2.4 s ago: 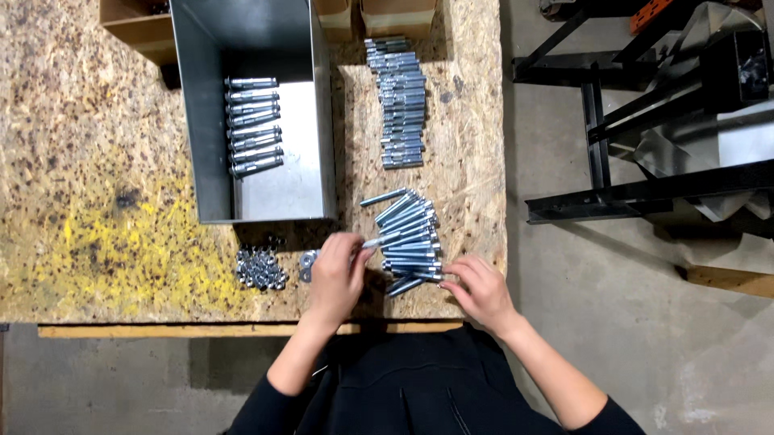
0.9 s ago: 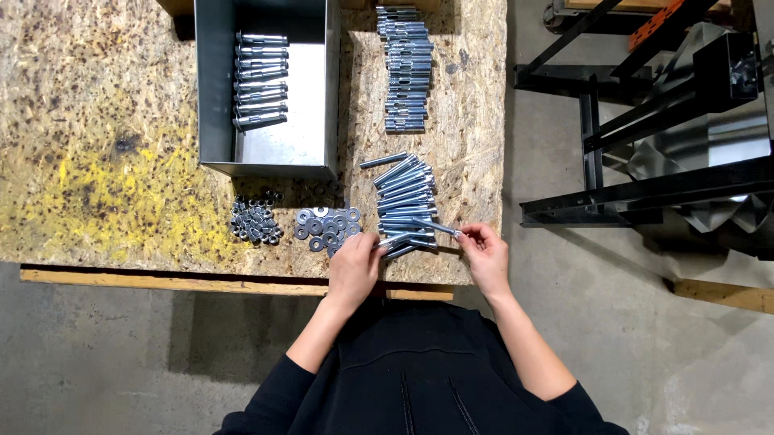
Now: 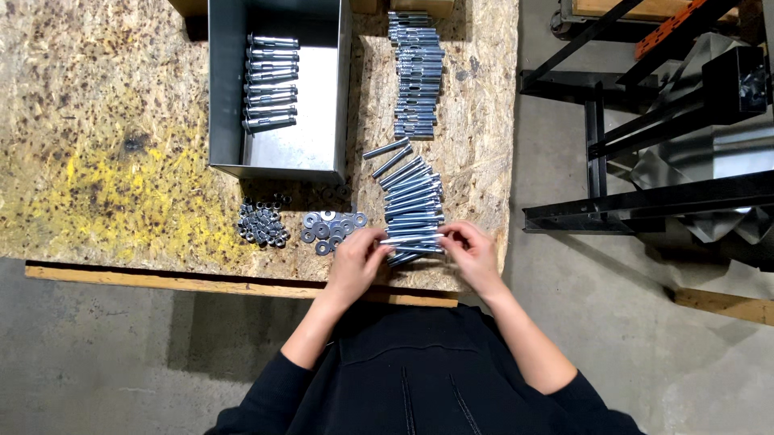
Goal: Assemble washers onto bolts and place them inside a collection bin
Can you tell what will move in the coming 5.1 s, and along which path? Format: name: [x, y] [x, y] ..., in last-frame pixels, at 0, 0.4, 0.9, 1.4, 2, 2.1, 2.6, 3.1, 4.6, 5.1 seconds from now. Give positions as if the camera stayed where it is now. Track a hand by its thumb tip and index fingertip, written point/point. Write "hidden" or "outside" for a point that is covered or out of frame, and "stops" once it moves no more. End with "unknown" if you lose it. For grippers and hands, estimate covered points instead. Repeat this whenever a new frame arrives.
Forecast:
silver threaded bolt: [423, 237] [398, 239] [400, 231] [378, 233] [331, 232] [322, 231] [286, 229] [306, 226] [286, 223] [287, 221]
slotted metal sleeve: [398, 240] [393, 240] [397, 231] [379, 233] [332, 232] [323, 231] [287, 229] [307, 226] [287, 223] [288, 222]
flat steel washer: hidden hidden [320, 227] [311, 219] [284, 226] [280, 228] [255, 229] [288, 225] [265, 221] [266, 220]
small hex nut: hidden hidden hidden hidden hidden hidden hidden [273, 227] [252, 220] [244, 216]
left hand: [393, 247]/[388, 238] [393, 248]/[386, 235] [322, 230]/[313, 223] [313, 221]/[305, 219] [281, 231]/[275, 230] [280, 230]/[275, 228] [256, 238]/[252, 236] [267, 243]/[277, 243] [252, 220]/[253, 216] [249, 221]/[253, 205]
right hand: [437, 241]/[437, 233] [408, 235]/[395, 230] [417, 228]/[405, 224] [392, 222]/[379, 219] [344, 228]/[333, 224] [334, 227]/[323, 223] [295, 227]/[286, 223] [320, 226]/[310, 221] [298, 218]/[286, 214] [300, 218]/[289, 214]

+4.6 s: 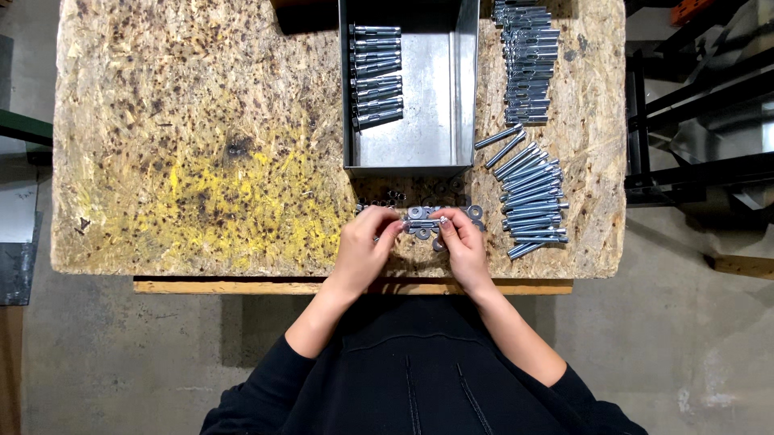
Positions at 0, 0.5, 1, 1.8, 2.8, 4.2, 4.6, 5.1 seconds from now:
silver threaded bolt: [423, 224] [425, 222] [422, 221] [388, 26] [380, 27] stops
slotted metal sleeve: [424, 224] [426, 222] [423, 221] [390, 28] [382, 26] stops
flat steel washer: [408, 224] [409, 222] [405, 221] [372, 19] hidden hidden hidden hidden
small hex nut: [402, 224] [401, 221] [400, 221] [367, 18] hidden hidden hidden hidden
silver threaded bolt: hidden hidden hidden hidden hidden [541, 242] [561, 231] [575, 139]
left hand: [404, 224]/[401, 220] [407, 225]/[409, 209] [400, 219]/[401, 223] [323, 147]/[335, 145] [296, 179]/[311, 184] [518, 260]/[516, 251] [534, 254]/[522, 246] [517, 142]/[507, 130]
right hand: [443, 218]/[429, 215] [446, 218]/[433, 215] [441, 218]/[429, 214] [398, 30]/[395, 23] [394, 24]/[378, 18] [557, 248]/[560, 241] [579, 233]/[579, 230] [593, 146]/[599, 142]

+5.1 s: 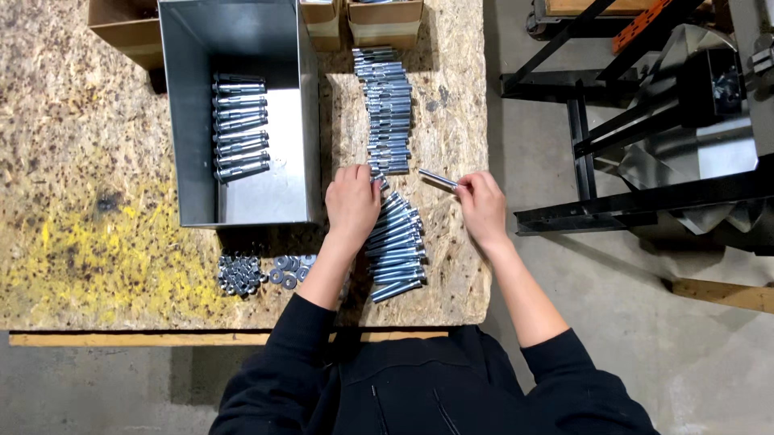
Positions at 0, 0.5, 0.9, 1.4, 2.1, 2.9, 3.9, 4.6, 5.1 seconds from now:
silver threaded bolt: [440, 180] [429, 177] [432, 195] [379, 272] [369, 282] [332, 280] [279, 284] [272, 272] [255, 269]
slotted metal sleeve: [389, 172] [392, 171] [407, 190] [380, 273] [369, 284] [328, 283] [271, 287] [263, 274] [245, 270]
flat steel washer: hidden hidden hidden hidden [290, 261] [301, 289] [266, 285] [260, 271] [242, 268]
small hex nut: hidden hidden hidden hidden hidden hidden hidden [232, 255] [204, 249]
left hand: [378, 185]/[367, 174] [379, 176]/[367, 171] [397, 192]/[393, 183] [344, 272]/[339, 263] [292, 264]/[280, 256] [304, 297]/[302, 290] [205, 274]/[203, 266] [236, 261]/[225, 256] [198, 252]/[204, 242]
right hand: [457, 187]/[461, 183] [442, 181]/[446, 177] [449, 198]/[448, 194] [397, 262]/[385, 262] [387, 271]/[377, 274] [352, 272]/[340, 273] [297, 277]/[285, 279] [287, 268]/[276, 267] [273, 264]/[262, 263]

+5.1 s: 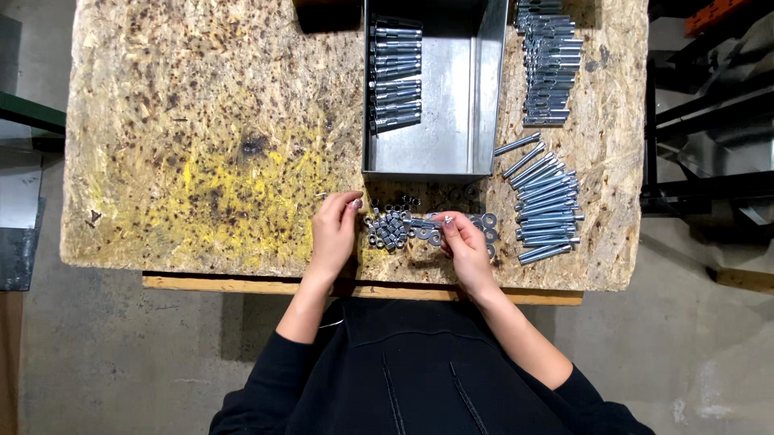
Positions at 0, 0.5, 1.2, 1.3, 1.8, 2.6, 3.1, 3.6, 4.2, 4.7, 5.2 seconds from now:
silver threaded bolt: [427, 224] [407, 223] [405, 229] [405, 229] [402, 230] [409, 222] [410, 224] [408, 223] [408, 224] [388, 173] [406, 6]
slotted metal sleeve: [428, 224] [408, 223] [406, 229] [407, 229] [403, 230] [410, 222] [411, 224] [409, 223] [409, 224] [390, 173] [409, 8]
flat steel washer: [412, 222] [391, 223] [386, 229] [386, 229] [382, 230] [392, 222] [395, 222] [391, 223] [390, 224] [373, 171] [394, 0]
small hex nut: [360, 202] [380, 222] [380, 228] [380, 228] [377, 228] [387, 222] [390, 223] [384, 223] [384, 223] [368, 170] outside
left hand: [355, 204]/[361, 195] [389, 229]/[382, 217] [376, 224]/[380, 239] [377, 224]/[378, 237] [373, 216]/[381, 248] [386, 229]/[391, 218] [384, 228]/[392, 217] [381, 223]/[382, 218] [381, 221]/[384, 234] [360, 166]/[370, 178] [323, 109]/[332, 128]
right hand: [448, 219]/[432, 218] [427, 218]/[412, 218] [426, 225]/[412, 219] [426, 226]/[413, 221] [421, 229]/[409, 223] [433, 217]/[417, 215] [432, 218]/[417, 217] [431, 219]/[417, 217] [429, 215]/[412, 213] [405, 179]/[404, 170] [426, 11]/[423, 11]

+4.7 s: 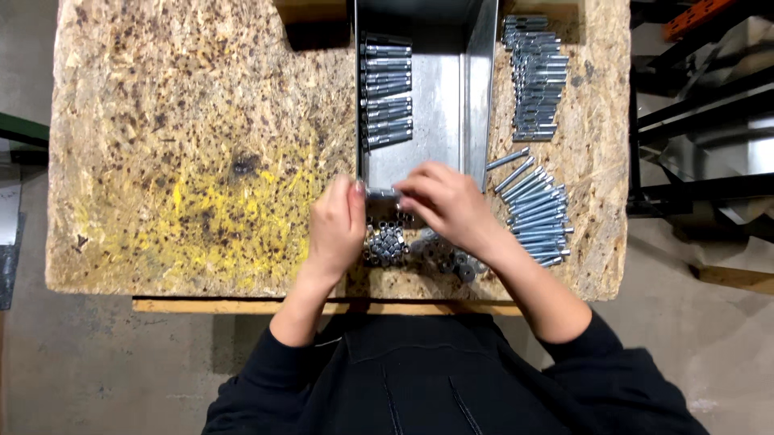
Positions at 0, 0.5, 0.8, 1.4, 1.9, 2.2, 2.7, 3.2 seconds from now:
silver threaded bolt: [383, 195] [396, 25] [386, 32] [383, 31] [391, 30] stops
slotted metal sleeve: [385, 195] [399, 26] [387, 32] [384, 31] [393, 30] stops
flat steel washer: [368, 193] [384, 19] hidden hidden hidden hidden hidden hidden
small hex nut: [363, 192] [379, 16] hidden hidden hidden hidden hidden hidden
left hand: [355, 188]/[365, 198] [316, 132]/[325, 150] [306, 169]/[318, 181] [299, 184]/[313, 198] [334, 207]/[341, 209] [406, 233]/[408, 230] [524, 244]/[522, 241] [529, 284]/[529, 274]
right hand: [400, 200]/[399, 191] [416, 30]/[412, 30] [409, 31]/[405, 37] [401, 38]/[389, 35] [484, 116]/[478, 108] [567, 218]/[571, 208] [622, 230]/[633, 217] [633, 230]/[638, 219]

